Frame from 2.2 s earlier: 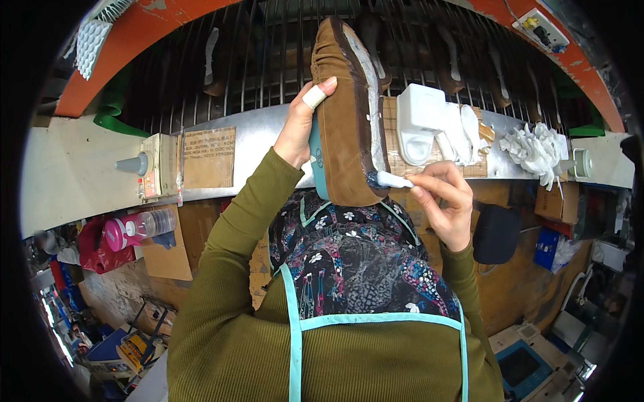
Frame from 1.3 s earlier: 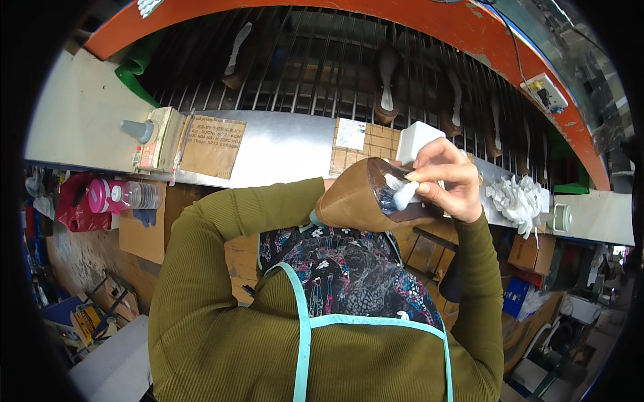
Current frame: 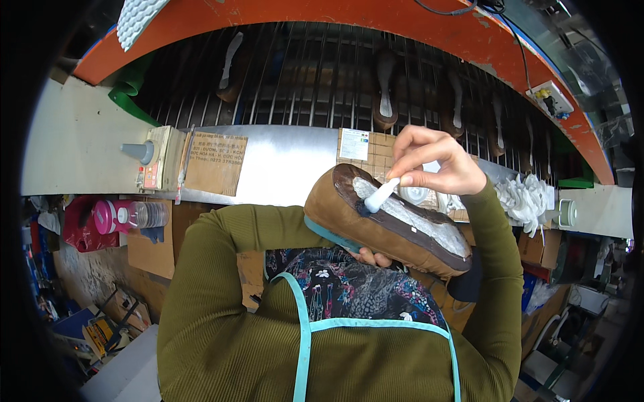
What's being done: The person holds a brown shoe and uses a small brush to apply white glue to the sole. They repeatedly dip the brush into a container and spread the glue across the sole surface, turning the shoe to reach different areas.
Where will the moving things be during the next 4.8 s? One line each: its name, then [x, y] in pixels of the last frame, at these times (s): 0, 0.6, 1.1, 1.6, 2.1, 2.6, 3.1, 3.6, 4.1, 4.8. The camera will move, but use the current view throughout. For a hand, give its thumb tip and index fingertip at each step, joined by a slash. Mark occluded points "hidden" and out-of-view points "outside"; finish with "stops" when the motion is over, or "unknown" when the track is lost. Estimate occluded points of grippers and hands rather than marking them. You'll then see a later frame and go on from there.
brown suede shoe: [387, 221] [353, 110] [305, 80] [303, 63] stops
brown suede shoe: [385, 89] [385, 89] [385, 89] [385, 88] [385, 153] [369, 136] [353, 163] [455, 181] [459, 205] hidden
small white glue brush: [384, 193] [479, 138] [395, 111] [399, 87] [449, 176] [422, 196] [420, 202] [467, 193] [455, 126] [450, 90]
left hand: [392, 240]/[415, 199] [352, 166]/[365, 136] [292, 82]/[302, 79] [317, 135]/[330, 139] [332, 176]/[363, 168] [346, 179]/[341, 77] [310, 117]/[335, 93] [391, 150]/[391, 134] [381, 169]/[384, 164] unknown
right hand: [402, 187]/[392, 175] [477, 149]/[463, 146] [379, 123]/[395, 125] [379, 100]/[403, 97] [431, 194]/[434, 195] [425, 203]/[427, 204] [425, 206]/[419, 211] [471, 209]/[481, 199] [461, 149]/[470, 135] [464, 109]/[470, 94]

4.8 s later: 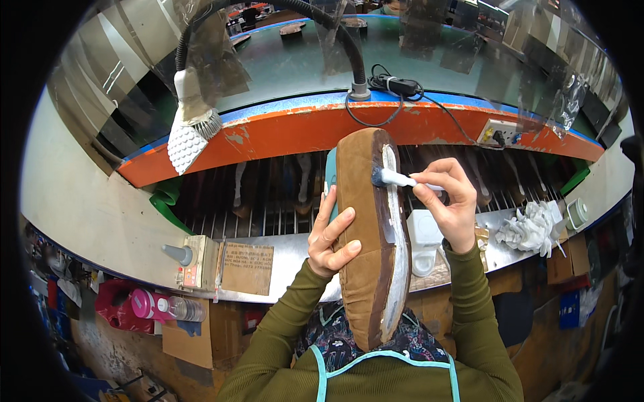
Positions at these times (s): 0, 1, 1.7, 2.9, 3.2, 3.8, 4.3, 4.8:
small white glue brush: [401, 179] [397, 239] [397, 275] [404, 288] [401, 268] [405, 290] [406, 272] [410, 273]
right hand: [414, 188]/[414, 175] [411, 241]/[411, 230] [409, 276]/[413, 264] [412, 298]/[412, 289] [409, 278]/[411, 269] [413, 295]/[412, 287] [415, 281]/[417, 272] [418, 278]/[419, 270]

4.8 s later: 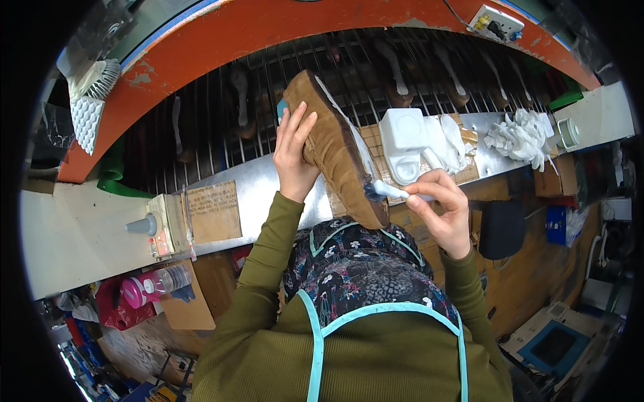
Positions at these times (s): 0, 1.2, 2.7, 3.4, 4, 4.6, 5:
brown suede shoe: [337, 151] [382, 153] [265, 179] [382, 148] [375, 154] [369, 159] [368, 167]
small white glue brush: [395, 192] [410, 141] [418, 178] [413, 144] [409, 62] [403, 131] [408, 172]
left hand: [328, 145]/[317, 113] [400, 211]/[388, 156] [216, 173]/[292, 141] [360, 175]/[358, 117] unknown
right hand: [407, 199]/[406, 188] [418, 149]/[415, 136] [424, 180]/[424, 187] [429, 155]/[432, 141] [428, 79]/[429, 68] [419, 136]/[421, 124] [423, 158]/[423, 147]

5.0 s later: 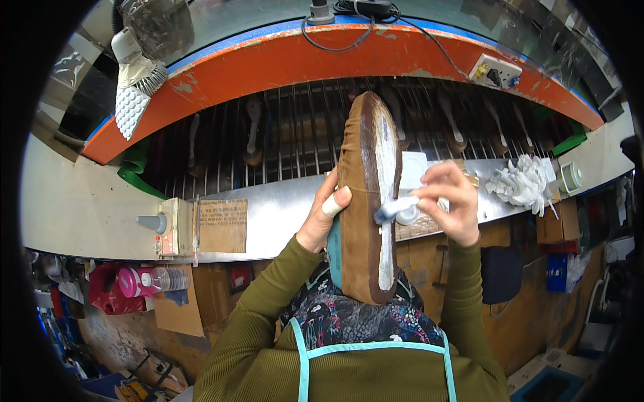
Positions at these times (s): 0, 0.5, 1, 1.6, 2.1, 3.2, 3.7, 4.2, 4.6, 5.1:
brown suede shoe: [367, 198] [359, 202] [354, 197] [345, 187] [350, 189] [375, 243] [387, 263] [385, 261] [357, 187] [360, 183]
small white glue brush: [401, 205] [394, 218] [385, 173] [380, 211] [391, 236] [395, 234] [376, 234] [392, 238] [386, 237] [411, 128]
left hand: [348, 190]/[358, 159] [336, 180]/[346, 161] [338, 185]/[341, 158] [327, 171]/[328, 146] [332, 158]/[342, 151] [382, 241]/[407, 234] [375, 268]/[412, 280] [378, 232]/[421, 256] [324, 153]/[369, 159] [325, 164]/[362, 152]
right hand: [416, 194]/[416, 184] [403, 227]/[403, 217] [397, 187]/[399, 174] [394, 218]/[392, 207] [405, 241]/[403, 231] [406, 224]/[398, 213] [388, 222]/[378, 213] [410, 222]/[399, 212] [408, 239]/[408, 227] [424, 146]/[430, 138]

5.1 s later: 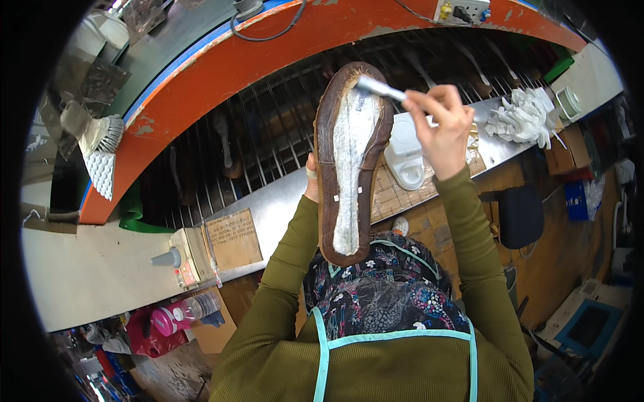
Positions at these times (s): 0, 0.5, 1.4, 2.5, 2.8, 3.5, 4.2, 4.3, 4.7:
brown suede shoe: [350, 163] [356, 164] [339, 160] [322, 180] [320, 182] [302, 192] [304, 185] stops
small white glue brush: [385, 91] [405, 100] [408, 214] [441, 185] stops
white sole filler pad: hidden hidden hidden hidden hidden [449, 139] [449, 139] [452, 140] [459, 159]
left hand: [307, 155]/[345, 130] [317, 157]/[350, 134] [307, 145]/[343, 138] [295, 179]/[331, 165] [290, 178]/[327, 164] [270, 188]/[309, 173] [269, 177]/[311, 166] stops
right hand: [406, 107]/[409, 96] [428, 125]/[434, 113] [421, 220]/[423, 208] [435, 125]/[442, 123] [440, 130]/[442, 129] [451, 162]/[450, 154] [441, 171]/[441, 165] [449, 157]/[452, 151] [468, 171]/[472, 167]

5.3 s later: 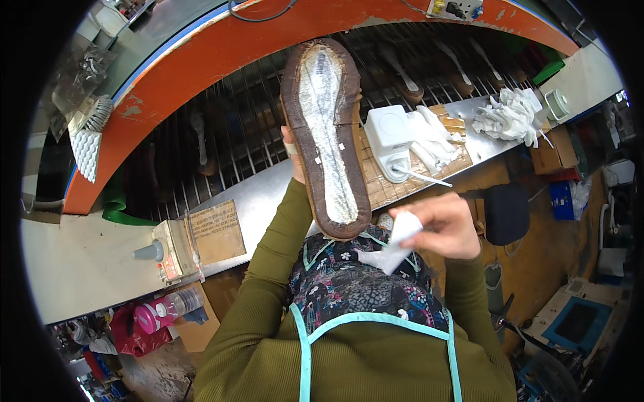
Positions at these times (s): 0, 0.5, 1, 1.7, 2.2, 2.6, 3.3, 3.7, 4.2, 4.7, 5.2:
brown suede shoe: [325, 139] [311, 168] [300, 174] [308, 171] [316, 166] [326, 159] [311, 168] [315, 169] [332, 161] [302, 170] [276, 182]
small white glue brush: [423, 177] [423, 177] [423, 177] [423, 177] [423, 177] [423, 177] [417, 173] [419, 177] [375, 134] [327, 204] [260, 104]
white sole filler pad: [395, 245] [314, 167] [296, 162] [308, 158] [312, 149] [326, 142] [303, 149] [309, 151] [332, 146] [298, 151] [273, 169]
left hand: [276, 129]/[324, 105] [260, 165]/[307, 130] [254, 178]/[298, 142] [266, 176]/[306, 138] [269, 157]/[315, 128] [282, 149]/[326, 128] [268, 159]/[307, 140] [274, 161]/[305, 143] [289, 152]/[327, 136] [252, 167]/[296, 142] [232, 194]/[267, 158]
right hand: [401, 240]/[400, 229] [305, 130]/[309, 121] [285, 124]/[287, 117] [308, 91]/[319, 62] [339, 211]/[309, 184] [389, 234]/[354, 221] [416, 176]/[419, 174] [419, 175]/[419, 176] [398, 140]/[396, 133] [349, 203]/[344, 190] [284, 100]/[288, 93]

